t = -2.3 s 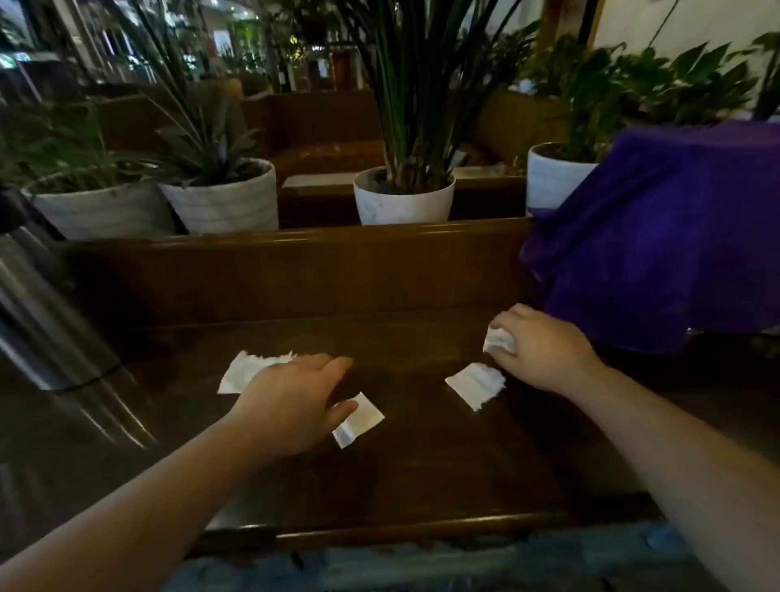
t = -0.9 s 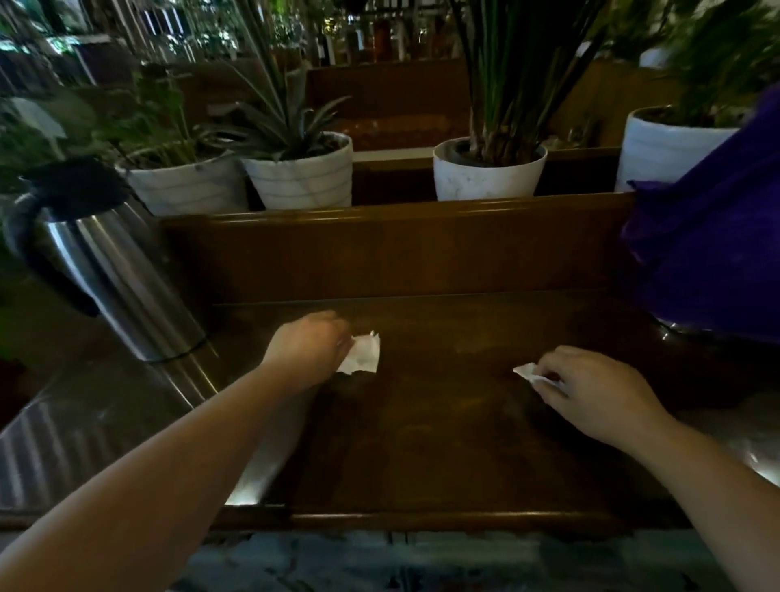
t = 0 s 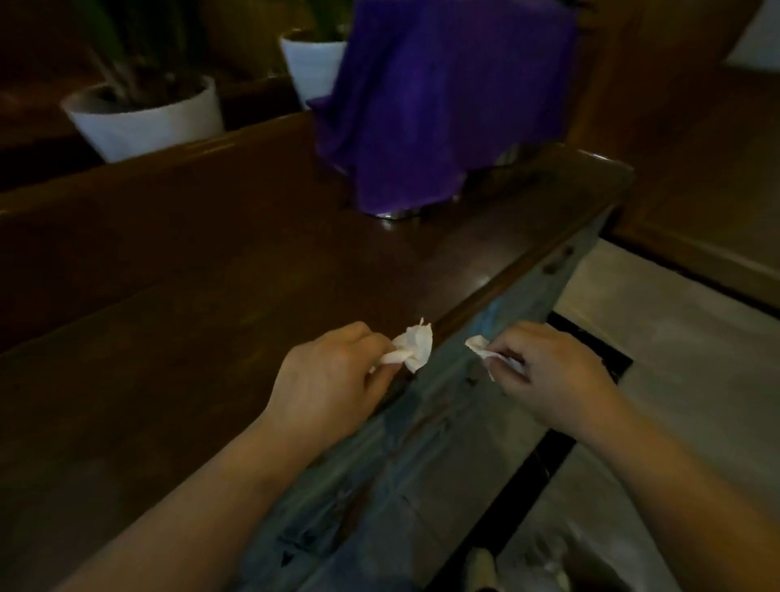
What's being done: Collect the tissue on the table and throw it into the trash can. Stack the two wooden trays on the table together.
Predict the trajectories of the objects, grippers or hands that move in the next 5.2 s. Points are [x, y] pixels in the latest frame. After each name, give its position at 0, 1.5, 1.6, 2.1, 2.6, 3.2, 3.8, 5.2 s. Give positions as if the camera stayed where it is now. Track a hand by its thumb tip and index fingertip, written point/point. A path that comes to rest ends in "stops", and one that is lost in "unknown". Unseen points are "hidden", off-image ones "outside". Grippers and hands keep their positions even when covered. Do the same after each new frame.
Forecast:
large white tissue piece: [413, 347] [605, 561] [600, 569] hidden hidden hidden hidden hidden
small white tissue piece: [483, 349] outside outside hidden hidden hidden hidden hidden
left hand: [398, 362]/[398, 352] [590, 561]/[583, 556] [587, 569]/[579, 564] outside/[585, 572] [676, 539]/[661, 526] outside unknown
right hand: [484, 358]/[487, 360] outside outside outside [686, 566]/[696, 545] outside unknown

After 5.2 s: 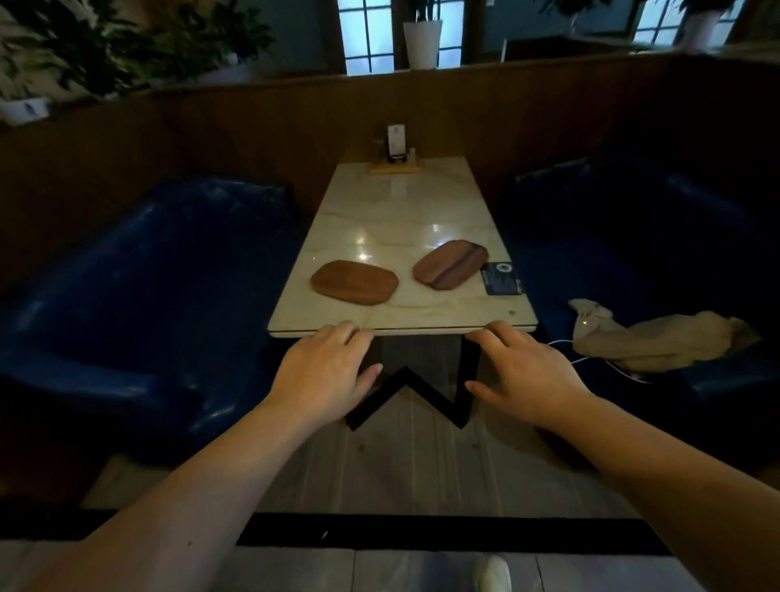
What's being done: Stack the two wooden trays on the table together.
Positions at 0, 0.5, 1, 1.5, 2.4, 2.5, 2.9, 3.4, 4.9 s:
wooden tray with dark stripe: [451, 265] [451, 265] [451, 265] [451, 265] [450, 265] [446, 265] [398, 266] [357, 274] [354, 282]
left hand: [379, 364]/[369, 335] [416, 270]/[406, 259] [411, 252]/[405, 248] [419, 257]/[413, 256] [414, 262]/[411, 264] [408, 258]/[405, 260] [362, 250]/[360, 252] [338, 250]/[338, 252] [326, 261]/[322, 270]
right hand: [464, 386]/[466, 332] [480, 291]/[482, 266] [472, 260]/[478, 244] [478, 249]/[486, 250] [483, 256]/[487, 257] [481, 257]/[485, 262] [437, 267]/[442, 273] [384, 289]/[385, 297] [394, 284]/[395, 291]

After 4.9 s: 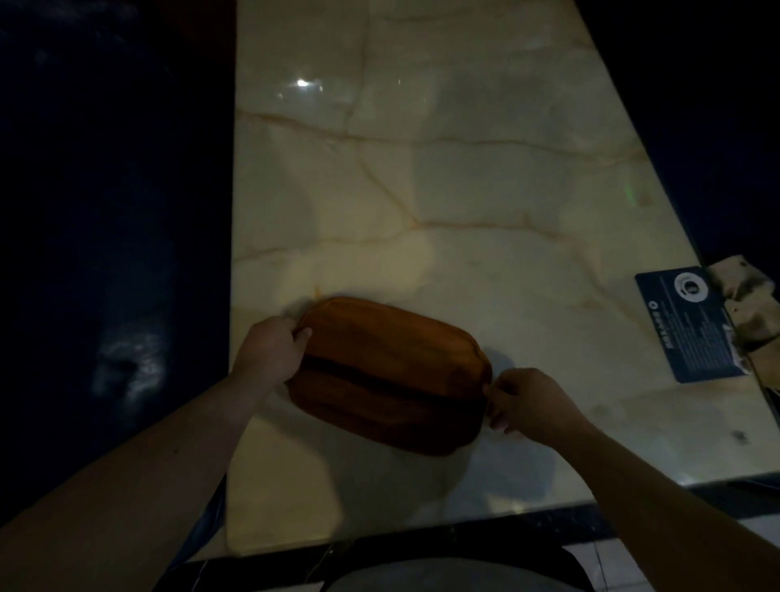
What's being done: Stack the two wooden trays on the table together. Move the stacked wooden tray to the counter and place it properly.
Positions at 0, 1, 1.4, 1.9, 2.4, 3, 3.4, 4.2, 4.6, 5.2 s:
wooden tray with dark stripe: [389, 375] [410, 347] [392, 419] outside hidden hidden hidden hidden hidden hidden
left hand: [309, 320]/[300, 331] [291, 339]/[301, 354] [246, 524]/[256, 535] unknown
right hand: [485, 387]/[494, 409] [511, 319]/[507, 316] [480, 315]/[464, 324] outside unknown

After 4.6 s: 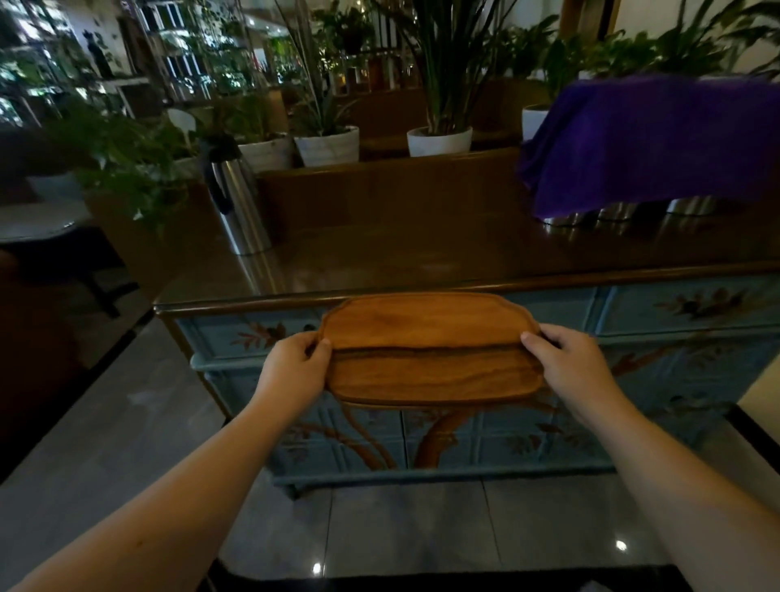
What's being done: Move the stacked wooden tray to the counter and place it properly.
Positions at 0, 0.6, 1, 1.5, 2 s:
wooden tray with dark stripe: [431, 348] [407, 251] [394, 239] [395, 232] [397, 233]
plain brown wooden tray: [431, 404] [408, 284] [392, 267] [394, 256] [397, 258]
left hand: [329, 335]/[340, 348] [339, 248]/[345, 261] [345, 231]/[346, 239] [355, 227]/[353, 236] [358, 228]/[355, 238]
right hand: [521, 327]/[507, 330] [462, 233]/[454, 239] [436, 230]/[439, 236] [433, 223]/[439, 228] [432, 224]/[440, 230]

